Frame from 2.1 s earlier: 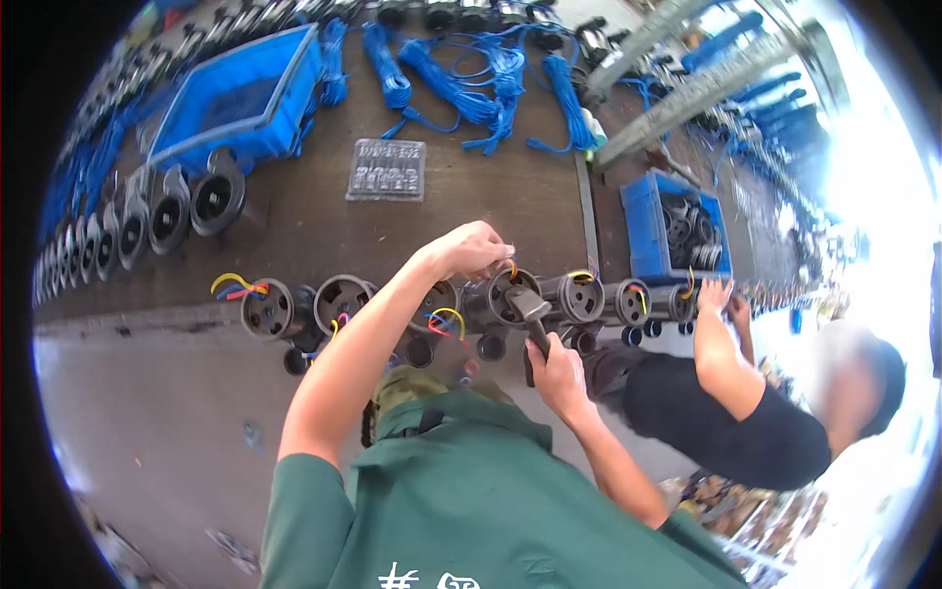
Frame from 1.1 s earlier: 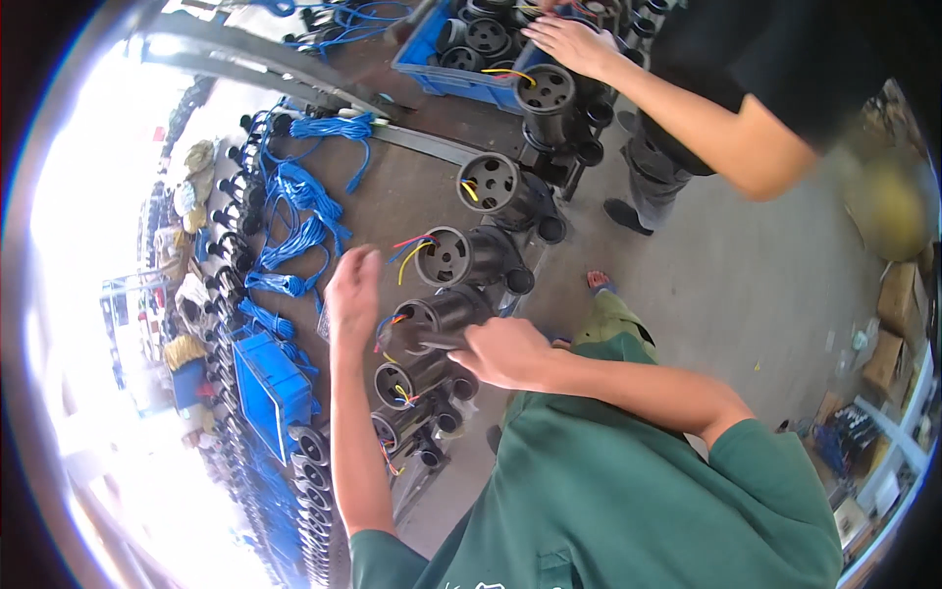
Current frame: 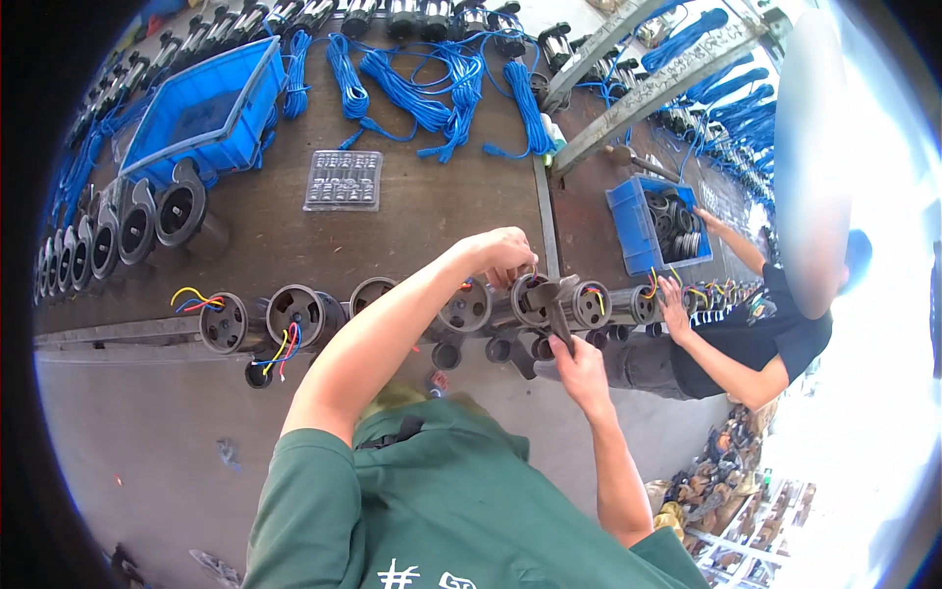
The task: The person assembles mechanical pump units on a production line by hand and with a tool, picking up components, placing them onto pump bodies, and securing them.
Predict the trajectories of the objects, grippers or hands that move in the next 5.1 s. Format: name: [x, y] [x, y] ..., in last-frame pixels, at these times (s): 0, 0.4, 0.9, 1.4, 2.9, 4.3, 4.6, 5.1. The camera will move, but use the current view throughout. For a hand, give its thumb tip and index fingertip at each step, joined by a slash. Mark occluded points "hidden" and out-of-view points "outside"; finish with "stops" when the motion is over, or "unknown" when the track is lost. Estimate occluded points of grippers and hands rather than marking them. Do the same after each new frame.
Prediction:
steel hammer with dark handle: [552, 306] [557, 313] [564, 306] [587, 295] [641, 326] [632, 312] [617, 310] [626, 304]
left hand: [535, 260]/[524, 274] [539, 258]/[519, 270] [540, 261]/[526, 273] [539, 256]/[526, 268] [587, 293]/[582, 288] [575, 362]/[595, 340] stops
right hand: [554, 337]/[559, 351] [553, 340]/[559, 357] [561, 338]/[564, 360] [578, 324]/[576, 349] [635, 353]/[624, 367] [625, 338]/[620, 350] [620, 335]/[616, 356] [629, 331]/[625, 354]

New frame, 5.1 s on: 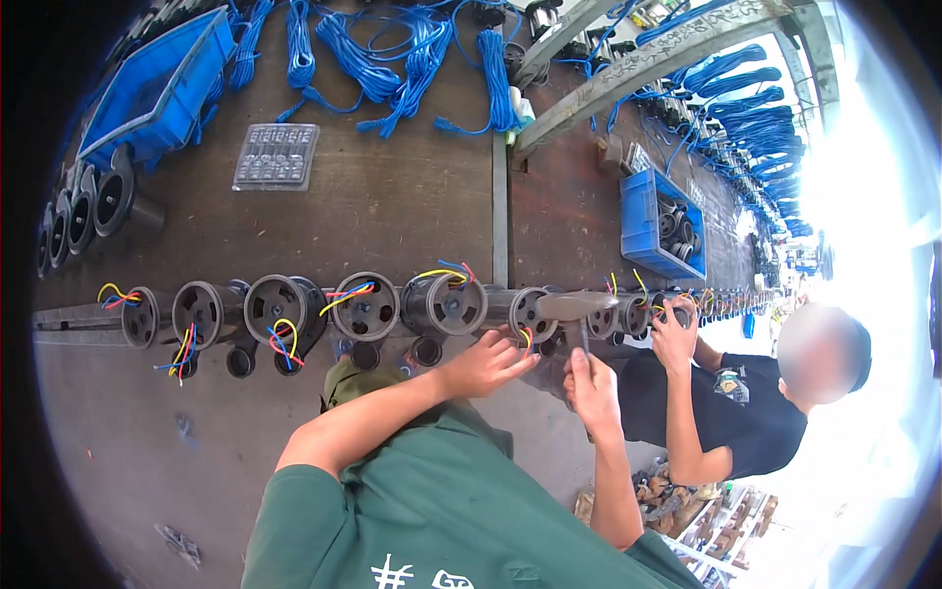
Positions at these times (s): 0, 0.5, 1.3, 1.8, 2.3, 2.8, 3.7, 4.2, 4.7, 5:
steel hammer with dark handle: [575, 321] [598, 324] [576, 321] [569, 321] [575, 320] [561, 322] [563, 326] [561, 326] [560, 314] [580, 199]
left hand: [509, 373]/[535, 358] [508, 371]/[537, 357] [510, 366]/[536, 355] [510, 364]/[535, 353] [508, 364]/[535, 355] [510, 365]/[538, 356] [510, 363]/[539, 352] [510, 364]/[539, 354] [501, 364]/[530, 348] [489, 376]/[512, 355]
right hand: [575, 353]/[567, 378] [581, 352]/[573, 374] [575, 353]/[572, 375] [570, 354]/[568, 375] [578, 350]/[574, 374] [566, 350]/[565, 371] [560, 354]/[559, 374] [559, 356]/[559, 372] [566, 343]/[557, 366] [573, 245]/[574, 247]

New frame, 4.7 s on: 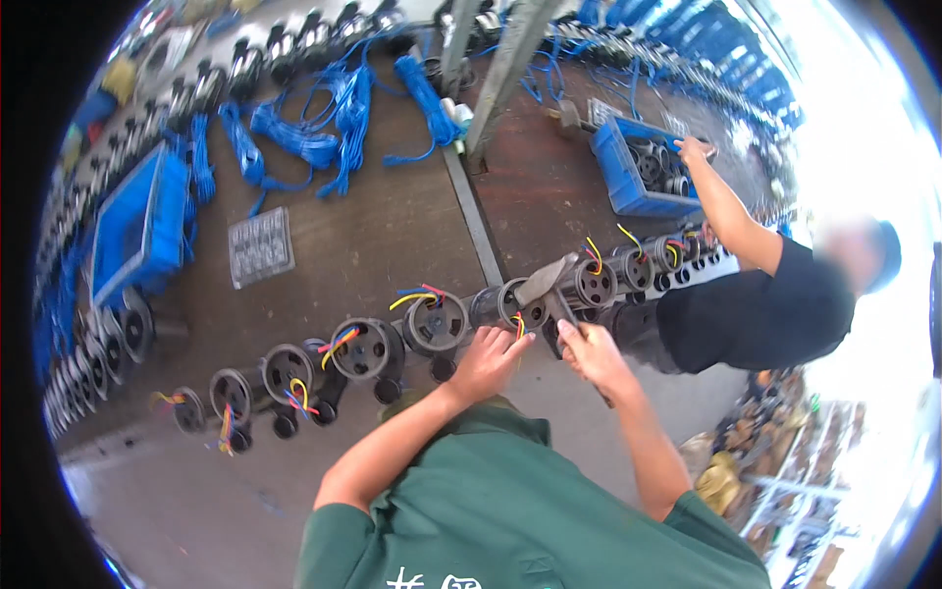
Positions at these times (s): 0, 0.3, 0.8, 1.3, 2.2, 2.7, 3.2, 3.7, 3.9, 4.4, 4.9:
steel hammer with dark handle: [553, 293] [542, 174] [505, 171] stops
steel and black pump unit with wires: [290, 373] [290, 373] [290, 373] [290, 373] [290, 373] [290, 373] [290, 373] [286, 355] [278, 331] [258, 306] [266, 298]
steel and black pump unit with wires: [362, 350] [362, 350] [362, 350] [362, 350] [362, 350] [362, 350] [362, 350] [354, 335] [343, 327] [339, 286] [344, 268]
steel and black pump unit with wires: [436, 322] [436, 322] [436, 322] [425, 280] [406, 251] [410, 250] stops
steel and black pump unit with wires: [520, 305] [520, 305] [520, 305] [489, 275] [489, 236] stops
left hand: [510, 360]/[529, 336] [501, 375]/[513, 349] [443, 391]/[439, 388] [466, 329]/[452, 320] [420, 277]/[411, 283] [411, 264]/[410, 259] [366, 432]/[356, 419] [344, 415]/[330, 408] [308, 322]/[291, 332] [259, 235]/[247, 233] [275, 311]/[280, 296]
right hand: [561, 321]/[563, 345] [545, 222]/[549, 224] [498, 380]/[499, 362] [494, 332]/[503, 323] [495, 256]/[500, 261] [477, 248]/[468, 254] [404, 409]/[405, 390] [383, 410]/[387, 396] [344, 330]/[368, 330] [301, 216]/[315, 223] [353, 292]/[350, 298]

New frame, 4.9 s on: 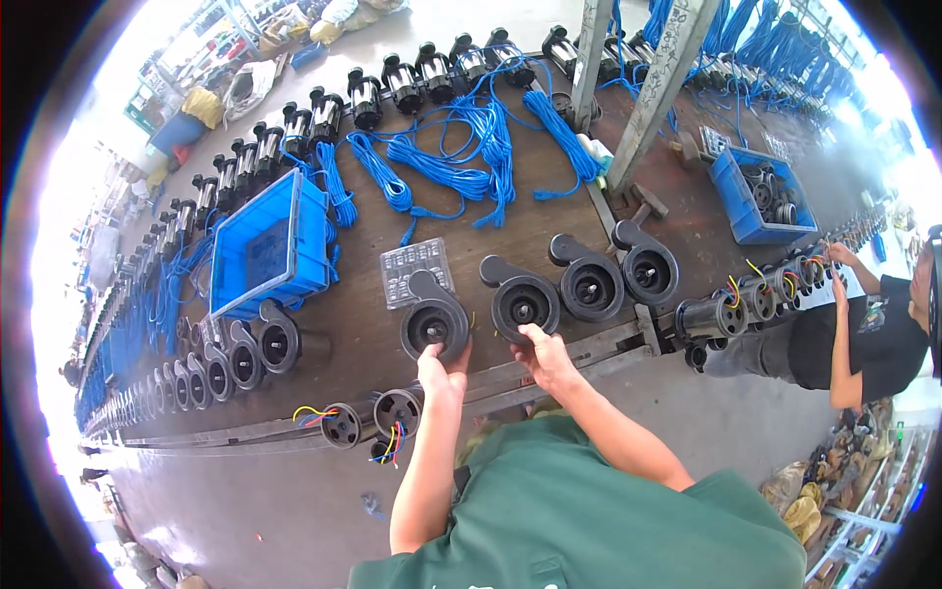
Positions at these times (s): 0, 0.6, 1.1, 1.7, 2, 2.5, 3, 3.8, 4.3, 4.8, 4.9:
steel and black pump unit with wires: [343, 426] [343, 426] [335, 411] [315, 327] [321, 311] [350, 318] [323, 342] [325, 331] [317, 342] stops
steel and black pump unit with wires: [397, 414] [397, 414] [384, 406] [348, 352] [348, 345] [367, 333] [372, 376] [378, 341] [371, 343] stops
steel and black pump unit with wires: [524, 306] [516, 305] [516, 305] [516, 305] [516, 305] [516, 305] [516, 305] [516, 305] [516, 305] [512, 290] [516, 290]
left hand: [437, 340]/[440, 325] [427, 476]/[419, 472] [390, 456]/[377, 451] [352, 343]/[342, 324] [339, 321]/[336, 303] [374, 291]/[362, 280] [337, 371]/[340, 355] [344, 357]/[334, 351] [434, 368]/[432, 363] [442, 329]/[446, 317] [435, 331]/[444, 323]
right hand: [522, 325]/[517, 330] [468, 442]/[471, 432] [419, 454]/[422, 444] [354, 352]/[372, 348] [376, 363]/[389, 375] [375, 339]/[379, 357] [384, 381]/[385, 376] [394, 339]/[394, 341] [548, 327]/[540, 335] [513, 303]/[503, 304] [515, 304]/[505, 306]

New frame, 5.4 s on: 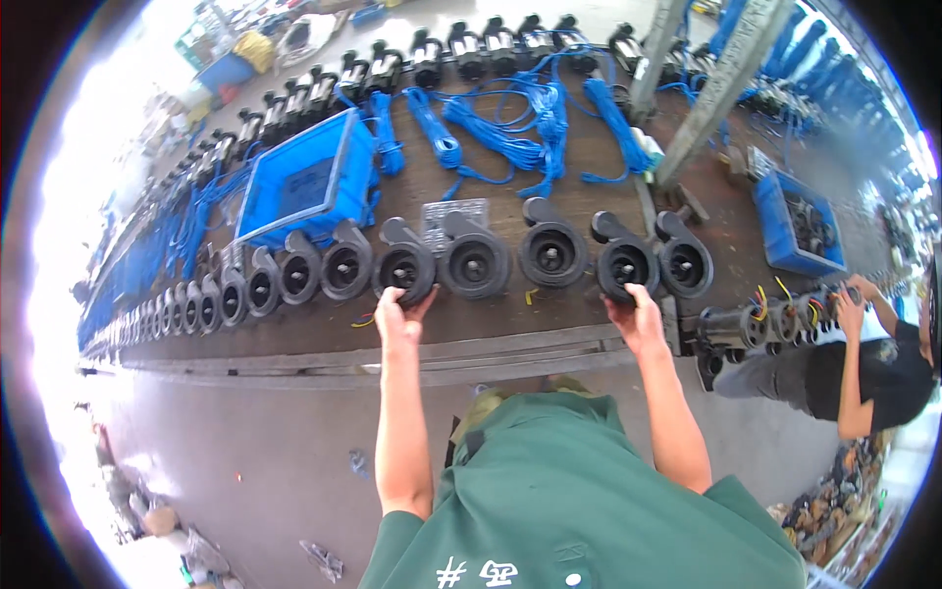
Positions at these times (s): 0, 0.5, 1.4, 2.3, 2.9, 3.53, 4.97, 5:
steel hammer with dark handle: [684, 205] [684, 205] [684, 205] [748, 212] [805, 222] [771, 334] stops
steel and black pump unit with wires: [403, 272] [424, 256] stops
steel and black pump unit with wires: [552, 255] [618, 252] stops
steel and black pump unit with wires: [627, 268] [681, 267] [674, 251] stops
left hand: [400, 292]/[404, 277] [533, 293]/[535, 304] [605, 270]/[609, 270] [517, 409]/[519, 407] [684, 378]/[682, 367] [751, 278]/[749, 292] [744, 272]/[745, 288] [744, 273]/[745, 290]
right hand: [628, 282]/[614, 286] [617, 269]/[601, 274] [667, 265]/[657, 269] [654, 222]/[659, 229] [791, 248]/[790, 265] [767, 361]/[769, 367] [764, 352]/[767, 352] [766, 352]/[769, 355]

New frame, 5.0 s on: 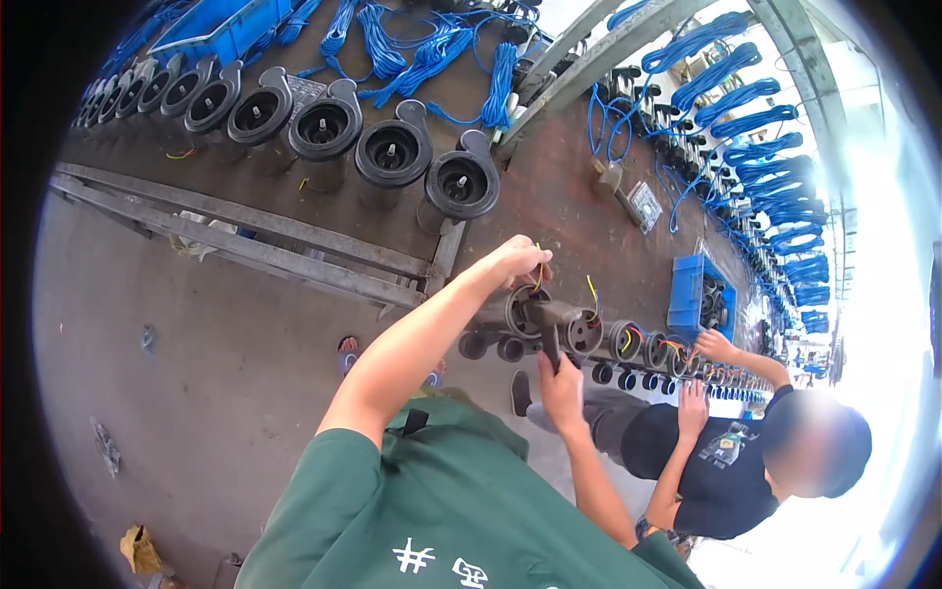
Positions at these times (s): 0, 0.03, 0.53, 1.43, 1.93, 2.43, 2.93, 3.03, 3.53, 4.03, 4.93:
steel hammer with dark handle: [548, 325] [550, 323] [561, 318] [588, 336] [649, 364] [626, 353] [597, 350] [597, 350] [616, 341] [635, 348] [605, 341]
left hand: [550, 255]/[546, 276] [549, 256]/[546, 277] [545, 251]/[544, 273] [540, 252]/[531, 263] [581, 311]/[575, 298] [574, 311]/[561, 306] [576, 294]/[566, 288] [580, 294]/[569, 289] [583, 289]/[572, 286] [584, 292]/[577, 287] [571, 287]/[563, 281]
right hand: [541, 353]/[548, 358] [544, 353]/[550, 361] [556, 351]/[561, 369] [568, 365]/[563, 377] [616, 387]/[606, 401] [601, 381]/[597, 390] [579, 379]/[581, 386] [580, 377]/[581, 387] [600, 371]/[596, 388] [602, 372]/[595, 387] [587, 372]/[584, 382]

